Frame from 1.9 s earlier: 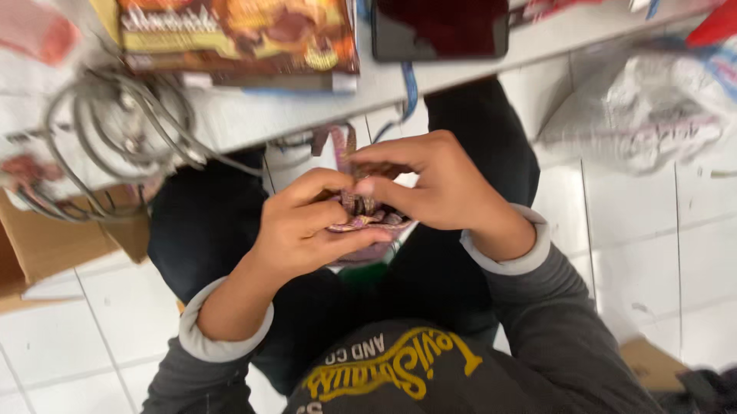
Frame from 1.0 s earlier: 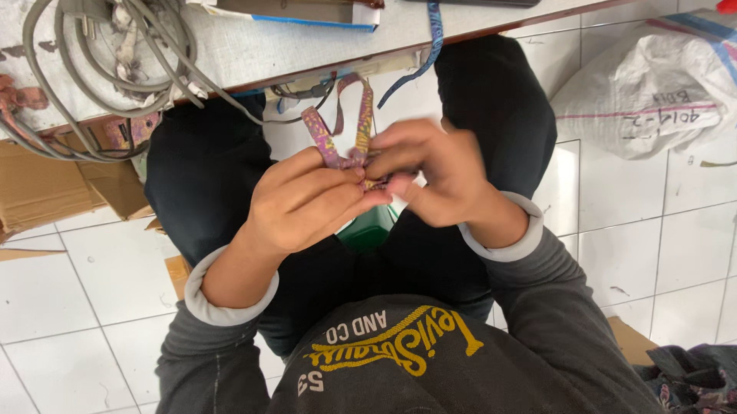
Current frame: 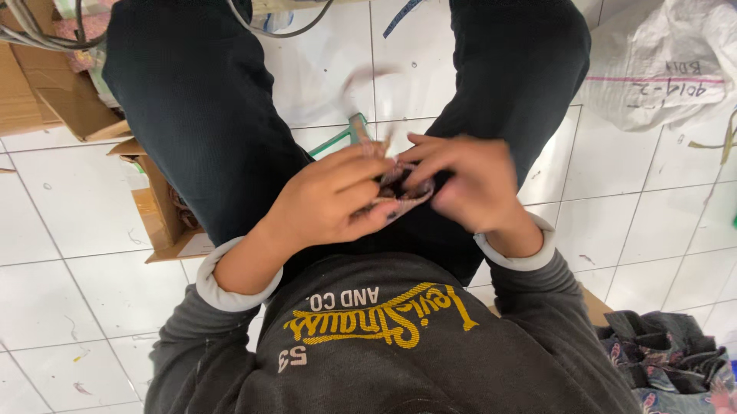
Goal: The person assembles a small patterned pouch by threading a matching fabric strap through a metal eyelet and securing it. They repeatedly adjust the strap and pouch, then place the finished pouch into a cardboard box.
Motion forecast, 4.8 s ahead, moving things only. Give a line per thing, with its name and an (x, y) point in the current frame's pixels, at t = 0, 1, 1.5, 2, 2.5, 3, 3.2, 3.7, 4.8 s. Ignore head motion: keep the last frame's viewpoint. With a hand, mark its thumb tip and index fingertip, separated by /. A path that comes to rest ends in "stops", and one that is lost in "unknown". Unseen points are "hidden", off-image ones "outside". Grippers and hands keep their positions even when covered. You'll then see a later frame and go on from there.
purple and yellow patterned pouch: (397, 193) (363, 187) (358, 201) (367, 242) (340, 227) (418, 95) (440, 75) (424, 80) (512, 45)
purple patterned fabric strap: (366, 127) (368, 165) (367, 171) hidden hidden hidden hidden hidden hidden
left hand: (395, 207)/(371, 195) (370, 184)/(346, 184) (360, 198)/(344, 192) (383, 259)/(364, 195) (346, 218)/(349, 177) (399, 121)/(441, 22) (422, 98)/(468, 32) (389, 97)/(394, 62) (459, 57)/(475, 31)
right hand: (421, 191)/(414, 167) (399, 160)/(383, 145) (397, 225)/(379, 157) (382, 272)/(380, 265) (361, 236)/(376, 220) (442, 94)/(442, 69) (451, 76)/(448, 54) (511, 62)/(480, 44) (489, 85)/(518, 64)

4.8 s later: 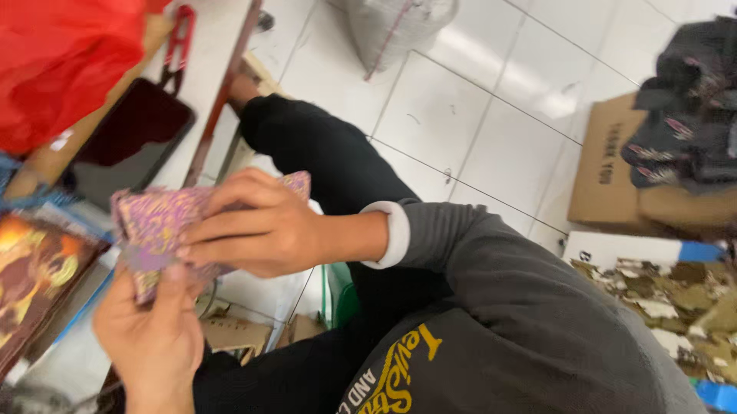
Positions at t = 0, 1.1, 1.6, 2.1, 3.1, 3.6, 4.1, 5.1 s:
purple and yellow patterned pouch: (193, 224) (161, 190) (158, 199) (155, 200) (160, 201) (152, 197) (151, 185) (154, 199)
left hand: (187, 260)/(179, 238) (177, 244)/(161, 238) (176, 247)/(158, 244) (171, 244)/(161, 241) (182, 252)/(163, 245) (157, 234)/(156, 224) (153, 238)/(156, 226) (147, 249)/(147, 229)
right hand: (212, 252)/(187, 249) (179, 232)/(154, 226) (178, 238)/(172, 236) (177, 226)/(165, 224) (178, 248)/(162, 233) (162, 246)/(156, 226) (168, 227)/(164, 220) (174, 264)/(171, 218)

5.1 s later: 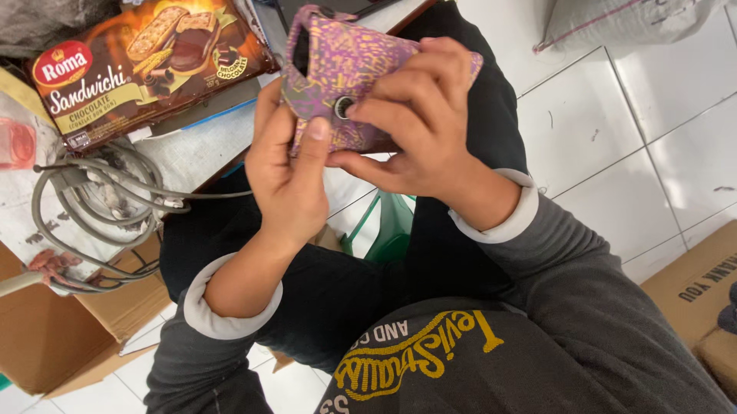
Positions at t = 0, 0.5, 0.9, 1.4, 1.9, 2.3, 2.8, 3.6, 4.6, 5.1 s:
purple and yellow patterned pouch: (363, 78) (355, 90) (371, 142) outside outside hidden hidden hidden hidden hidden
left hand: (327, 125)/(333, 103) (326, 126)/(321, 99) (339, 176)/(331, 132) (275, 185)/(293, 163) (293, 153)/(302, 139) (312, 179)/(318, 159) (310, 196)/(316, 173) (361, 202)/(354, 167) (169, 229)/(158, 235) (140, 216)/(131, 220)
right hand: (336, 154)/(368, 110) (373, 129)/(366, 121) (403, 184)/(409, 118) (716, 159)/(691, 149) outside (576, 165)/(621, 171) (556, 210)/(569, 213) (421, 99)/(425, 93) outside outside

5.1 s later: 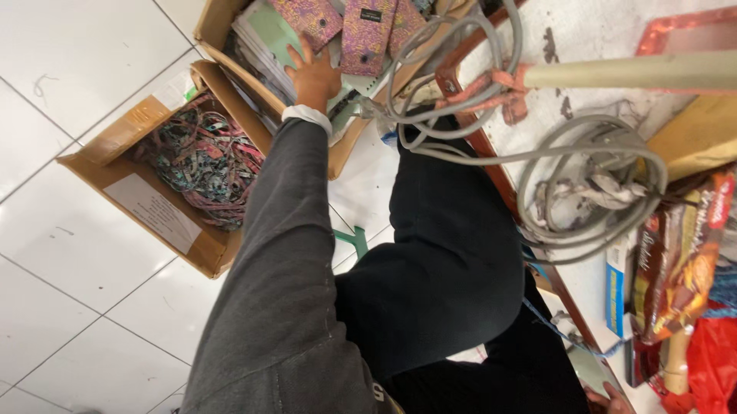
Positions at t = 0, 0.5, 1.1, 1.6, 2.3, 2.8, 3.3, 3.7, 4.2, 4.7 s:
purple and yellow patterned pouch: (309, 18) outside (491, 283) (513, 341) (511, 366) (540, 403) outside outside outside (572, 374)
left hand: (353, 55)/(333, 18) outside (637, 412)/(606, 401) outside outside unknown
right hand: (630, 358)/(608, 348) (608, 350)/(585, 343) outside/(617, 401) outside/(608, 393) outside unknown

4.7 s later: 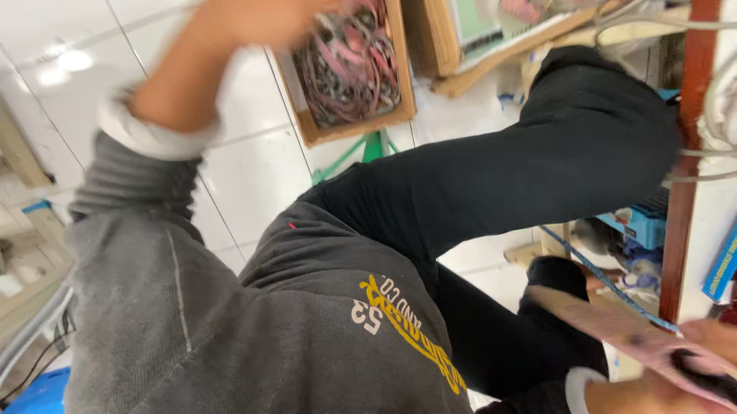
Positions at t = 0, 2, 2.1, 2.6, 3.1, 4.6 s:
purple and yellow patterned pouch: (639, 339) hidden hidden hidden outside (550, 385)
purple patterned fabric strap: (340, 44) hidden hidden hidden (613, 356) outside
left hand: (351, 3)/outside outside outside outside outside outside

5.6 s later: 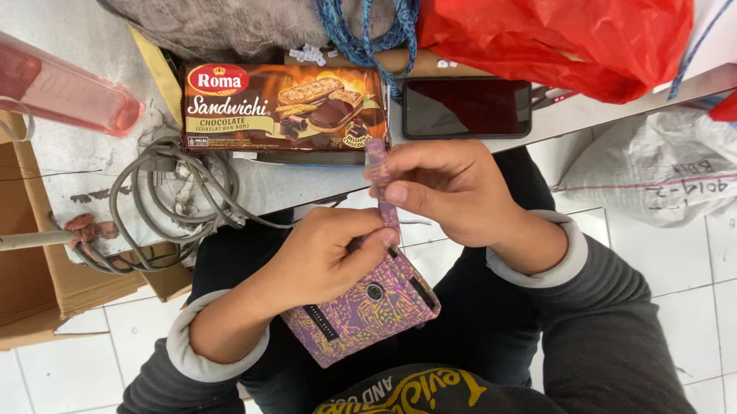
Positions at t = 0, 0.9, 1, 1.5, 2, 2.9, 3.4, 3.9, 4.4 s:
purple and yellow patterned pouch: (359, 305) (347, 259) (351, 276) (354, 276) (316, 215) (362, 222) (362, 223) (356, 226) (382, 205)
purple patterned fabric strap: (381, 184) (360, 197) (361, 201) (362, 201) (351, 218) hidden hidden hidden hidden
left hand: (390, 239)/(387, 241) (356, 211)/(349, 204) (354, 215)/(350, 210) (357, 207)/(353, 205) (228, 157)/(244, 167) (344, 221)/(343, 193) (354, 223)/(353, 196) (352, 226)/(353, 204) (362, 250)/(356, 232)
right hand: (393, 195)/(375, 173) (379, 210)/(371, 196) (376, 211)/(369, 201) (368, 215)/(371, 206) (361, 226)/(367, 217) (366, 205)/(371, 190) (373, 208)/(366, 195) (353, 231)/(362, 201) (368, 238)/(373, 217)

